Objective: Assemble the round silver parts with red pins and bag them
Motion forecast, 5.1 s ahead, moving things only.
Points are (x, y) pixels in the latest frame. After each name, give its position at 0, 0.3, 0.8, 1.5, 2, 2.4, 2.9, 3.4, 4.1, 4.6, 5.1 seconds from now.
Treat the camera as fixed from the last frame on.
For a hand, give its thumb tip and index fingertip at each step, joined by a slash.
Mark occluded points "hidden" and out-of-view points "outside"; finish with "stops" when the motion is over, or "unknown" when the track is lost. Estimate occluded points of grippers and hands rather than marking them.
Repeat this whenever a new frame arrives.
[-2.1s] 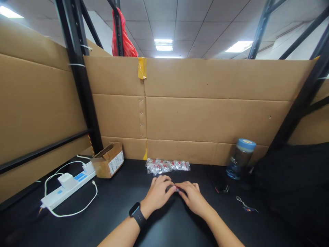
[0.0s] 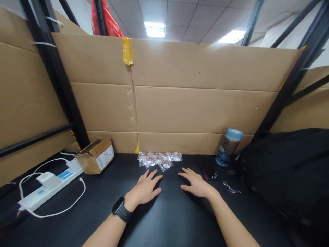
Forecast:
clear plastic bag: (166, 165) (169, 165) (171, 173) (170, 183) (174, 178) (173, 170) (125, 155) (126, 159) stops
round silver part with red pin: (166, 165) (166, 167) (168, 171) (170, 179) (174, 177) (179, 193) stops
clear plastic bag: (150, 163) (150, 163) (150, 163) (150, 163) (150, 163) (150, 163) (150, 163) (150, 163) (152, 169) (166, 174) (167, 195)
round silver part with red pin: (150, 163) (150, 163) (150, 163) (150, 163) (150, 163) (150, 163) (150, 163) (150, 163) (150, 169) (166, 173) (166, 194)
left hand: (160, 190)/(163, 176) (166, 179)/(169, 165) (167, 174)/(169, 171) (168, 169)/(170, 167) (166, 167)/(167, 169) (164, 165)/(166, 167) (122, 153)/(119, 147) (144, 162)/(146, 152) (148, 174)/(149, 170) (166, 174)/(165, 170) (169, 188)/(170, 182)
right hand: (182, 187)/(178, 174) (182, 188)/(178, 174) (183, 187)/(178, 175) (178, 172)/(176, 173) (181, 168)/(179, 168) (183, 167)/(181, 167) (182, 170)/(179, 167) (182, 171)/(178, 169) (180, 175)/(176, 172) (172, 178)/(171, 172) (177, 179)/(173, 177)

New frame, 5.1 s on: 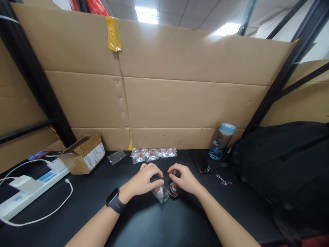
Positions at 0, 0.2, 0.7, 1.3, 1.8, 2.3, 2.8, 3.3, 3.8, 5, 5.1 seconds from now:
clear plastic bag: (161, 193) (162, 197) (168, 170) (166, 172) (138, 150) (93, 156) (108, 159) (108, 159) (108, 159) hidden hidden
round silver part with red pin: (160, 191) (162, 196) (167, 173) (165, 181) (161, 190) stops
clear plastic bag: hidden hidden hidden hidden hidden (139, 158) (140, 157) (149, 160) (167, 175) (102, 148) (105, 151)
round silver part with red pin: hidden hidden hidden hidden hidden (139, 158) (143, 160) (146, 161) (165, 174) (171, 175) (171, 175)
left hand: (164, 185)/(164, 179) (164, 204)/(166, 193) (164, 169)/(164, 169) (161, 168)/(162, 169) (132, 150)/(127, 144) (112, 152)/(116, 145) (142, 164)/(145, 156) (147, 160)/(149, 159) (163, 170)/(168, 167) (96, 147)/(96, 143) (98, 150)/(101, 148)
right hand: (171, 176)/(168, 174) (173, 175)/(170, 174) (167, 179)/(166, 176) (172, 169)/(171, 172) (174, 168)/(172, 163) (173, 170)/(171, 167) (173, 172)/(170, 171) (173, 174)/(169, 173) (174, 170)/(170, 170) stops

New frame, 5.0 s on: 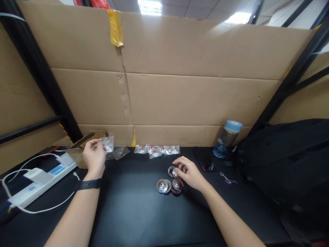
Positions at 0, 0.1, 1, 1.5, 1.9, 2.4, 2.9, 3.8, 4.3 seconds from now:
clear plastic bag: (107, 144) (110, 147) (114, 154) stops
clear plastic bag: (155, 154) (155, 154) (156, 155) (154, 155) (153, 162) (153, 163) (162, 161) (172, 172) (174, 164)
round silver part with red pin: (155, 153) (155, 153) hidden hidden (150, 163) (150, 165) (158, 161) (170, 173) (166, 178)
left hand: (101, 143)/(101, 139) (103, 146)/(106, 144) (154, 162)/(156, 153) (151, 161)/(155, 155) (154, 164)/(153, 163) (148, 168)/(151, 167) (158, 160)/(160, 161) (167, 167)/(171, 165) (164, 168)/(170, 166)
right hand: (177, 169)/(173, 165) (176, 169)/(173, 166) (176, 172)/(172, 170) (177, 171)/(173, 169) (176, 174)/(172, 172) (176, 176)/(172, 174) (176, 173)/(173, 167) (176, 167)/(176, 164) (182, 161)/(182, 154)

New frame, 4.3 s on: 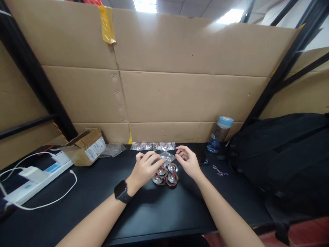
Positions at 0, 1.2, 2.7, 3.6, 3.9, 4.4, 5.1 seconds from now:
clear plastic bag: (167, 158) (110, 148) (110, 152) stops
clear plastic bag: (136, 146) (136, 146) hidden (164, 162) (164, 160) (164, 160) (168, 153)
left hand: (159, 162)/(165, 161) (111, 146)/(107, 138) (147, 155)/(148, 156) (163, 158)/(160, 159) (159, 162)/(164, 157) (158, 161)/(168, 159) (158, 151)/(159, 152)
right hand: (176, 155)/(177, 149) (174, 159)/(173, 156) (168, 167)/(165, 167) (151, 197)/(142, 172) (168, 165)/(164, 160) (170, 163)/(168, 159) (171, 162)/(168, 160)

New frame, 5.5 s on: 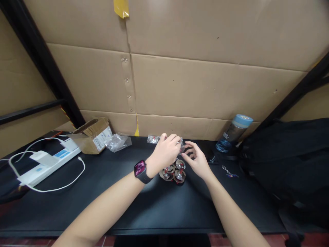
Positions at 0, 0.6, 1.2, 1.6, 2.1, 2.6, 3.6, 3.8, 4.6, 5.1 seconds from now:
clear plastic bag: (182, 146) (183, 149) (181, 153) (183, 146) (158, 125) (126, 140) (119, 143) (119, 143) (119, 143) hidden
round silver part with red pin: (181, 148) (182, 150) (181, 156) (179, 167) stops
clear plastic bag: (153, 139) (153, 139) (153, 139) (153, 139) (153, 139) (153, 139) (159, 152) (174, 155) (177, 154) (120, 125)
round silver part with red pin: (153, 139) (153, 139) (153, 139) (153, 139) (153, 139) (153, 139) (158, 145) (175, 157) (177, 160) (178, 162)
left hand: (179, 149)/(181, 148) (180, 149)/(180, 146) (179, 154)/(178, 153) (178, 145)/(180, 145) (151, 128)/(154, 125) (129, 138)/(126, 134) (158, 142)/(160, 143) (174, 152)/(180, 150) (175, 153)/(176, 153) (117, 126)/(110, 120)
right hand: (183, 154)/(184, 143) (185, 154)/(185, 149) (186, 152)/(185, 150) (185, 153)/(185, 149) (188, 151)/(188, 145) (184, 155)/(183, 150) (182, 161)/(178, 156) (180, 159)/(177, 148) (183, 153)/(181, 153) (181, 155)/(179, 149)

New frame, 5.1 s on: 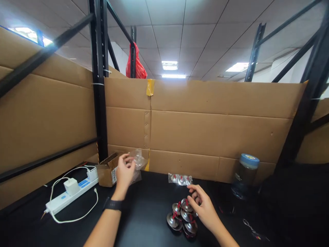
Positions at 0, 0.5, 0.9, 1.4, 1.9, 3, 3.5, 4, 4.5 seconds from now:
clear plastic bag: (136, 160) (133, 174) (131, 175) (131, 175) (131, 175) (131, 175) hidden hidden hidden
clear plastic bag: (173, 178) (173, 178) (176, 179) (174, 189) (184, 200) (180, 192) (133, 172) (122, 174) (130, 174)
round silver part with red pin: (174, 178) (174, 178) (177, 180) (172, 189) (184, 206) hidden (183, 207) (183, 207) hidden
bagged silver part with red pin: (181, 180) (181, 180) (181, 180) (181, 180) (181, 180) hidden (179, 184) (179, 182) (181, 201)
left hand: (134, 161)/(129, 155) (129, 171)/(128, 161) (174, 186)/(177, 177) (169, 184)/(172, 184) (180, 202)/(182, 192) (175, 189)/(180, 187) (134, 175)/(134, 171) (141, 169)/(143, 164) (179, 199)/(178, 199)
right hand: (189, 197)/(187, 190) (190, 200)/(186, 192) (193, 199)/(189, 191) (187, 204)/(184, 190) (188, 195)/(186, 198) (188, 196)/(184, 193) (186, 196)/(178, 183) (181, 182)/(177, 181) (182, 196)/(180, 197)

